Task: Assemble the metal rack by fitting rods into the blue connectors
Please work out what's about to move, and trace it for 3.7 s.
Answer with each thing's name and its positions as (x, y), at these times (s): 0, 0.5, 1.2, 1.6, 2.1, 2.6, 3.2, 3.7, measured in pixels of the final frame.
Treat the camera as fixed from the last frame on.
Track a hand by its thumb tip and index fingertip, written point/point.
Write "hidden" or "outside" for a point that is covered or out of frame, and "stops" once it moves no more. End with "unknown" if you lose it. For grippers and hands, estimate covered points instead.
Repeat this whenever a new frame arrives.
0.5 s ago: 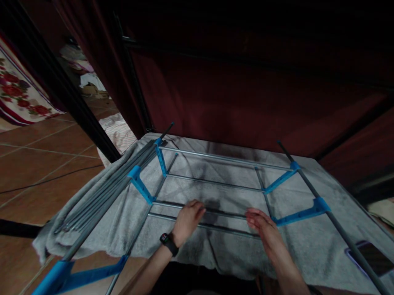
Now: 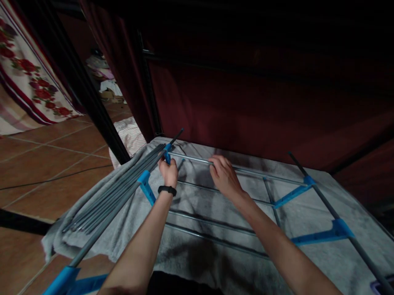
right hand: (213, 167)/(206, 163) (170, 154)/(171, 154) (169, 156)/(171, 156) (168, 156)/(171, 157) (186, 162)/(182, 155) (286, 207)/(294, 202) (276, 202)/(274, 199) (274, 198)/(274, 196)

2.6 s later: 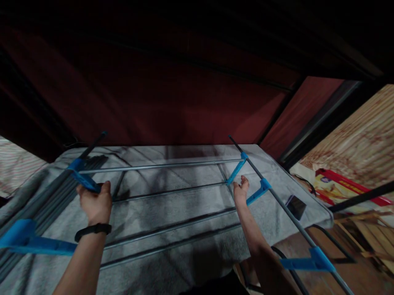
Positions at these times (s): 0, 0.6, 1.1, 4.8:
left hand: (111, 186)/(98, 190) (114, 202)/(108, 203) (113, 199)/(107, 199) unknown
right hand: (235, 183)/(239, 177) (228, 181)/(227, 179) (227, 178)/(226, 177) (239, 146)/(234, 149)

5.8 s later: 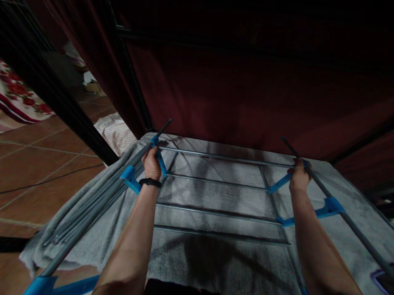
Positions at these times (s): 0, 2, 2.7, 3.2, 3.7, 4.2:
left hand: (156, 147)/(158, 146) (159, 146)/(162, 148) (163, 143)/(161, 143) stops

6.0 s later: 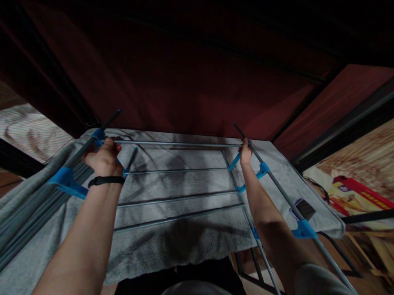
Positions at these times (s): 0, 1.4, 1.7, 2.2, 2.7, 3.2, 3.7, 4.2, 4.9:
loose silver metal rod: (183, 216) (182, 215) (182, 213) (186, 197) (185, 189) (187, 185) (178, 177) (176, 170) (180, 167)
left hand: (110, 142)/(96, 143) (167, 222)/(171, 217) (164, 221)/(167, 216) (169, 212)/(170, 204) (173, 202)/(173, 195) (173, 196)/(174, 190) (167, 185)/(172, 179) (166, 174)/(171, 171) (165, 170)/(171, 168)
right hand: (247, 139)/(243, 143) (203, 214)/(199, 211) (201, 211)/(197, 208) (201, 190)/(198, 187) (203, 183)/(200, 180) (204, 179)/(201, 177) (204, 174)/(200, 172) (203, 169)/(199, 167) (202, 168)/(198, 166)

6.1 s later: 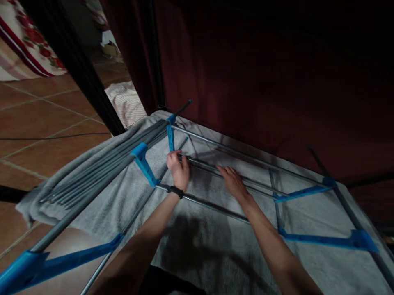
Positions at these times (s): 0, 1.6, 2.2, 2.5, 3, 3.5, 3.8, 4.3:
right hand: (226, 176)/(217, 168) (174, 155)/(174, 149) (175, 154)/(174, 152) (177, 155)/(173, 148) (174, 153)/(174, 151) (176, 153)/(174, 149) (176, 155)/(175, 146) (201, 145)/(200, 134)

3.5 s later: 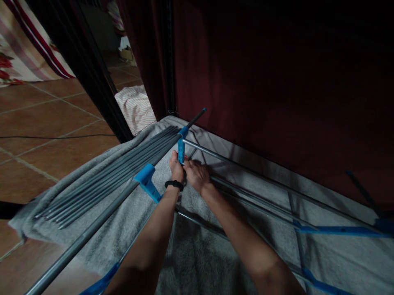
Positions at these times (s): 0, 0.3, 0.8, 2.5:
loose silver metal rod: (239, 191) (240, 190) (248, 197) (248, 197)
left hand: (173, 151)/(185, 158) (173, 150)/(182, 159) (175, 144)/(181, 141) (184, 138)/(187, 146)
right hand: (186, 167)/(184, 162) (185, 169)/(185, 159) (218, 166)/(218, 152) (247, 174)/(244, 162)

